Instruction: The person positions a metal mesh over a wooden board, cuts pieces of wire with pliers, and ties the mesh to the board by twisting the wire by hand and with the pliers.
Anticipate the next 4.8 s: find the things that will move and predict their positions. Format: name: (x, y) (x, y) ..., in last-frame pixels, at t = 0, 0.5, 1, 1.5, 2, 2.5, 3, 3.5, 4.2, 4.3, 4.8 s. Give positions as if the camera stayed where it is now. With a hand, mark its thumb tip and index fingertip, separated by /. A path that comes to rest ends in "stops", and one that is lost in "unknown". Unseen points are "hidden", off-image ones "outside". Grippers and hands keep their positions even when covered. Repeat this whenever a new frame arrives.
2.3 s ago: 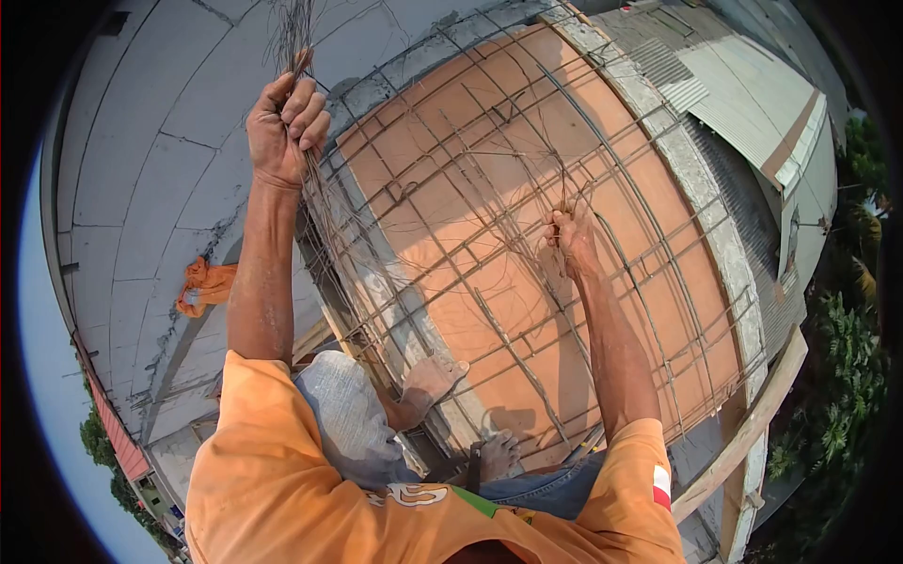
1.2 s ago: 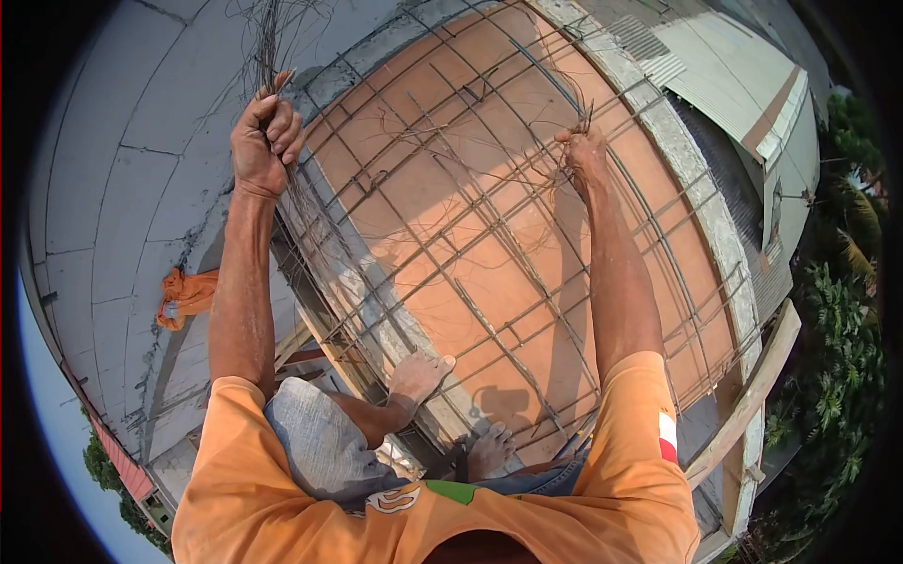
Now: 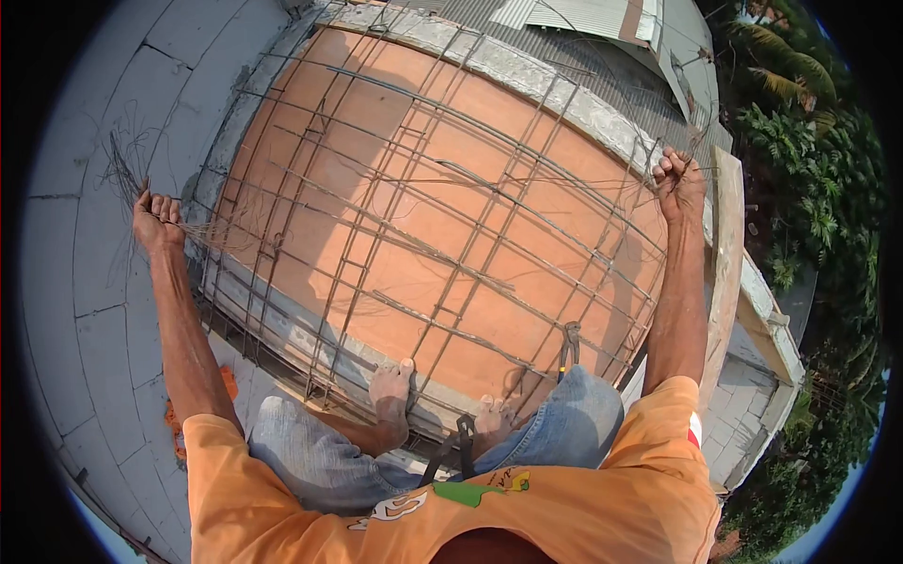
large bundle of thin tie wire: (167, 220) (208, 232) (266, 263) (289, 268) stops
long strands of tie wire: (642, 180) (604, 189) (557, 221) (567, 217) (567, 217) (567, 217) (567, 217) (567, 217) (542, 153) (534, 142) (602, 206)
short bent piece of tie wire: hidden hidden hidden hidden (397, 241) (403, 289) (626, 183) (475, 141) (283, 81) (269, 71) (239, 86)
left hand: (145, 188)/(149, 193) (183, 214)/(183, 203) (222, 243)/(230, 242) (283, 283)/(278, 302) (381, 238)/(374, 227) (292, 196)/(293, 197) (299, 245)/(300, 230) (479, 170)/(491, 189) (262, 42)/(283, 35) (267, 35)/(292, 28) (233, 79)/(258, 75)
right hand: (672, 150)/(676, 149) (634, 155)/(632, 156) (586, 189)/(584, 189) (601, 204)/(612, 193) (418, 249)/(417, 243) (439, 291)/(441, 292) (631, 159)/(624, 155) (540, 138)/(540, 131) (582, 174)/(576, 142) (572, 161)/(567, 131) (658, 131)/(641, 128)

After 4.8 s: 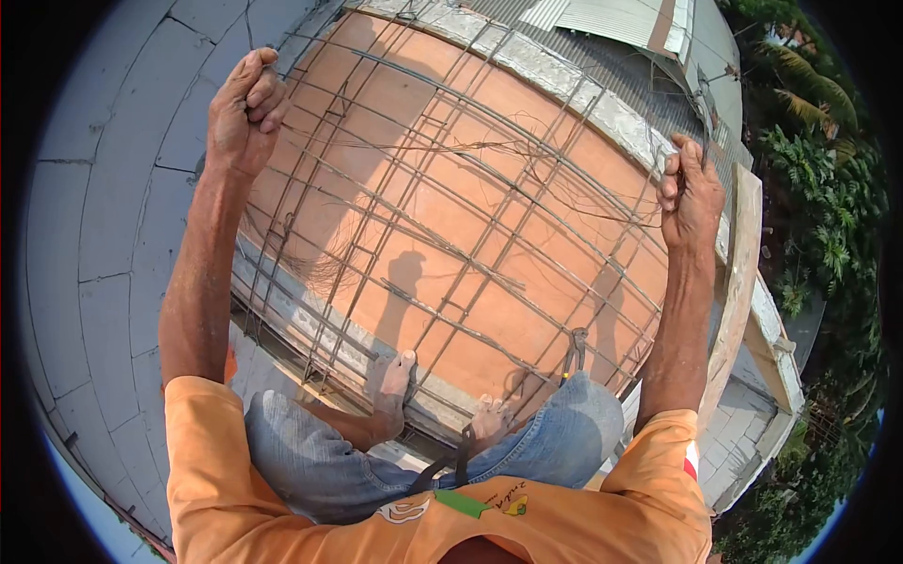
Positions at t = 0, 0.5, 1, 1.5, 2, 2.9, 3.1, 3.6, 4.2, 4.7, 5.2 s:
long strands of tie wire: (621, 211) (658, 190) (658, 142) (647, 193) (618, 209) (620, 255) (614, 259) (618, 270) (600, 271) hidden hidden
short bent piece of tie wire: (257, 59) (205, 70) (183, 90) (153, 128) (271, 169) hidden hidden hidden hidden hidden hidden
left hand: (252, 52)/(277, 50) (191, 75)/(203, 68) (174, 97)/(184, 95) (155, 125)/(161, 119) (258, 157)/(265, 165) (540, 173)/(535, 191) (522, 171)/(525, 178) (528, 185)/(527, 195) (424, 118)/(431, 125) (342, 53)/(351, 55) unknown
right hand: (685, 139)/(667, 134) (732, 145)/(717, 136) (745, 154)/(736, 149) (745, 201)/(739, 197) (721, 197)/(713, 188) (736, 230)/(721, 207) (733, 238)/(717, 216) (753, 258)/(735, 228) (815, 361)/(809, 343) (857, 365)/(847, 368) unknown

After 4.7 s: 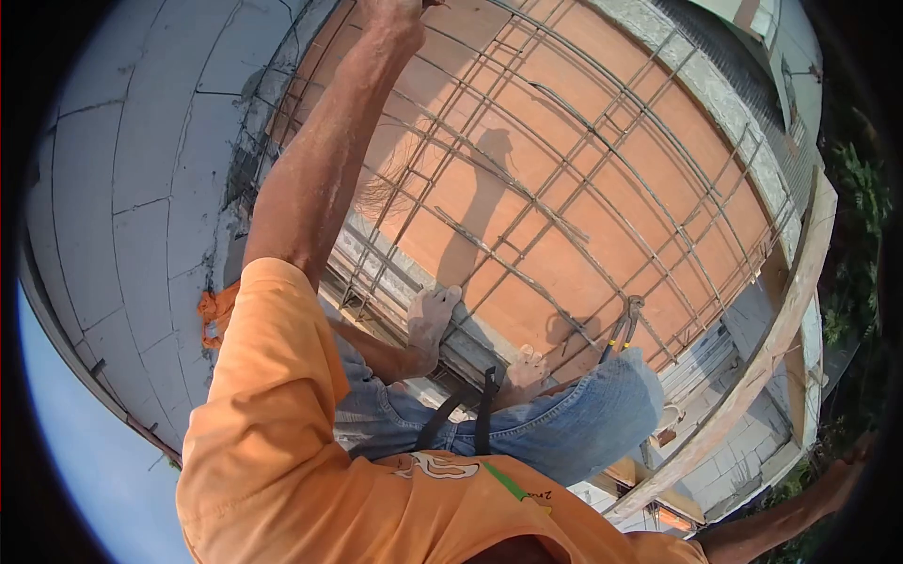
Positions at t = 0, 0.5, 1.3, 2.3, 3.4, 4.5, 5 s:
long strands of tie wire: hidden hidden (91, 424) (329, 29) (567, 204) (564, 201) (661, 227)
steel rebar rod: (487, 159) (487, 159) hidden hidden (453, 135) (477, 155) (491, 173)

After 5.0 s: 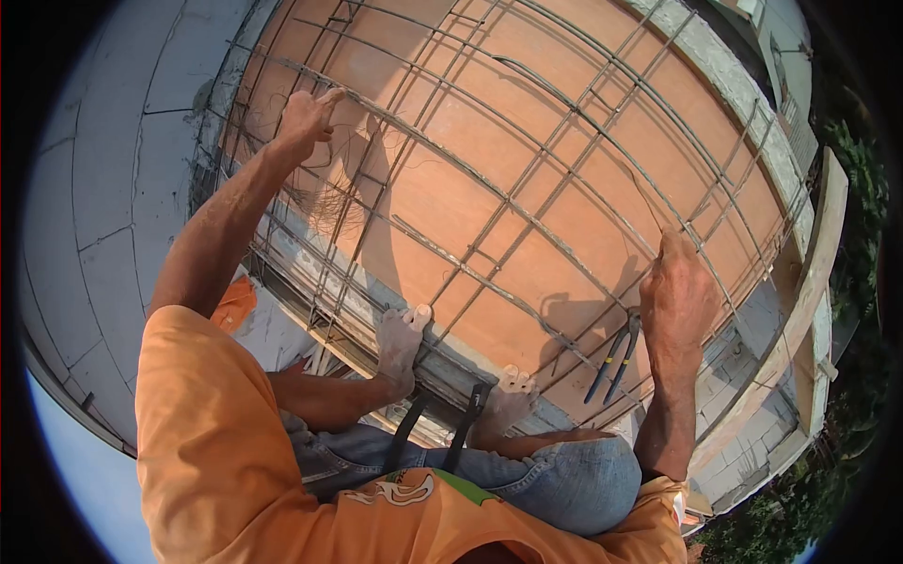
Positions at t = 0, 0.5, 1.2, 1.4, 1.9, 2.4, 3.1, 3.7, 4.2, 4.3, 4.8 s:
long strands of tie wire: (670, 233) (563, 289) (556, 258) (550, 253) (547, 249) (540, 246) (543, 227) (540, 218) (537, 188) (539, 185) (547, 232)
steel rebar rod: (459, 169) (479, 177) (477, 182) (476, 183) (478, 187) (484, 192) (487, 183) stops
left hand: (342, 89)/(332, 109) (503, 193)/(510, 181) (530, 183)/(532, 164) (529, 192)/(522, 187) (528, 196)/(525, 184) (532, 213)/(541, 204) (532, 226)/(536, 183) (531, 223)/(542, 178) (533, 219)/(534, 169) (534, 220)/(534, 170) (531, 219)/(537, 181)
right hand: (662, 256)/(670, 229) (567, 314)/(573, 304) (557, 281)/(562, 267) (551, 278)/(557, 263) (548, 275)/(556, 254) (545, 262)/(549, 260) (551, 245)/(555, 245) (546, 235)/(551, 228) (548, 203)/(549, 194) (554, 191)/(554, 182) (565, 242)/(571, 241)

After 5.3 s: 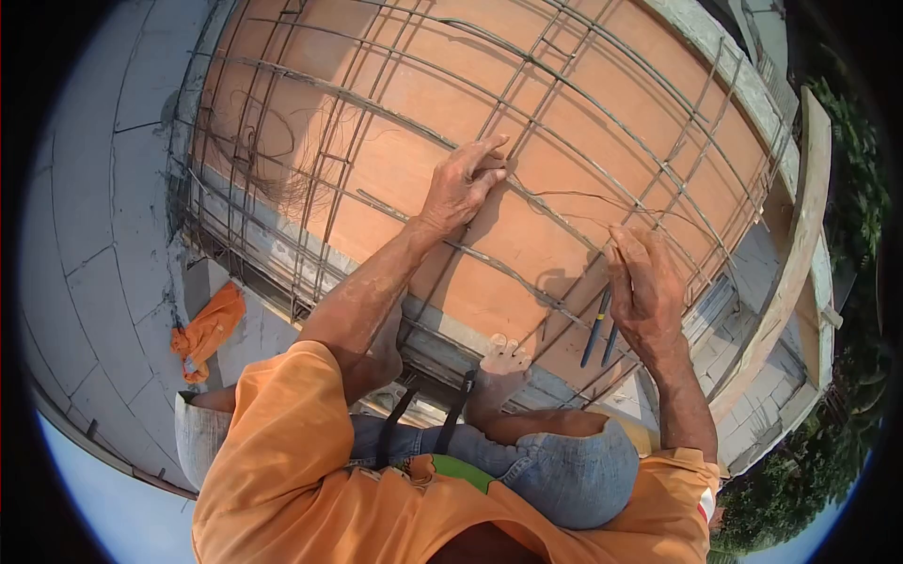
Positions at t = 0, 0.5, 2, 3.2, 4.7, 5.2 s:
blue-handled pliers: (602, 321) (616, 299) (550, 167) (535, 217) (538, 193) (543, 180)
long strands of tie wire: (600, 200) (608, 185) (536, 111) hidden hidden hidden
left hand: (500, 171)/(502, 137) (511, 170)/(504, 133) (490, 169)/(484, 123) (498, 154)/(541, 162) (446, 250)/(454, 246) (532, 138)/(548, 153)
right hand: (610, 255)/(619, 226) (588, 338)/(606, 326) (610, 179)/(608, 161) (571, 228)/(558, 229) (601, 219)/(614, 218) (625, 218)/(624, 172)

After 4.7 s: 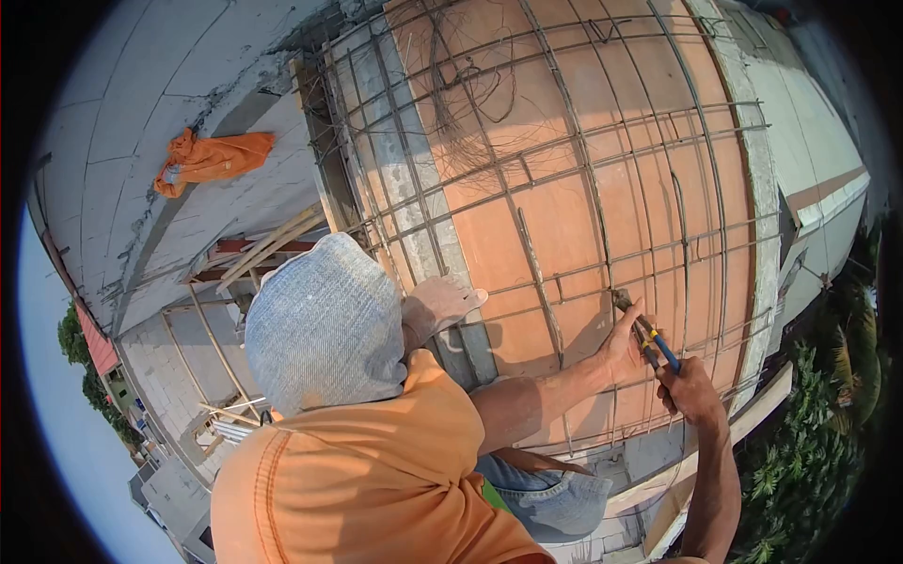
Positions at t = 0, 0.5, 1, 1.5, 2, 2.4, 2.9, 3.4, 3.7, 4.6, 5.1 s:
blue-handled pliers: (648, 336) (650, 329) (647, 344) (656, 339) (651, 336) (656, 338) (700, 338) (685, 323) (688, 227) (691, 376) (678, 397)
long strands of tie wire: hidden hidden hidden hidden hidden hidden hidden (743, 375) (718, 294) (693, 327) (683, 338)
left hand: (546, 306)/(547, 305) (655, 294)/(659, 313) (656, 298)/(652, 320) (650, 293)/(660, 319) (651, 296)/(657, 320) (658, 291)/(658, 312) (696, 292)/(715, 302) (705, 225)/(736, 268) (709, 115)/(763, 175) (718, 379)/(705, 372) (687, 341)/(672, 345)
right hand: (661, 371)/(665, 374) (668, 377)/(687, 357) (651, 383)/(662, 378) (666, 375)/(672, 377) (678, 368)/(686, 351) (665, 375)/(670, 362) (686, 396)/(719, 362) (709, 407)/(689, 370) (661, 381)/(650, 368) (661, 378)/(670, 378) (680, 426)/(688, 406)

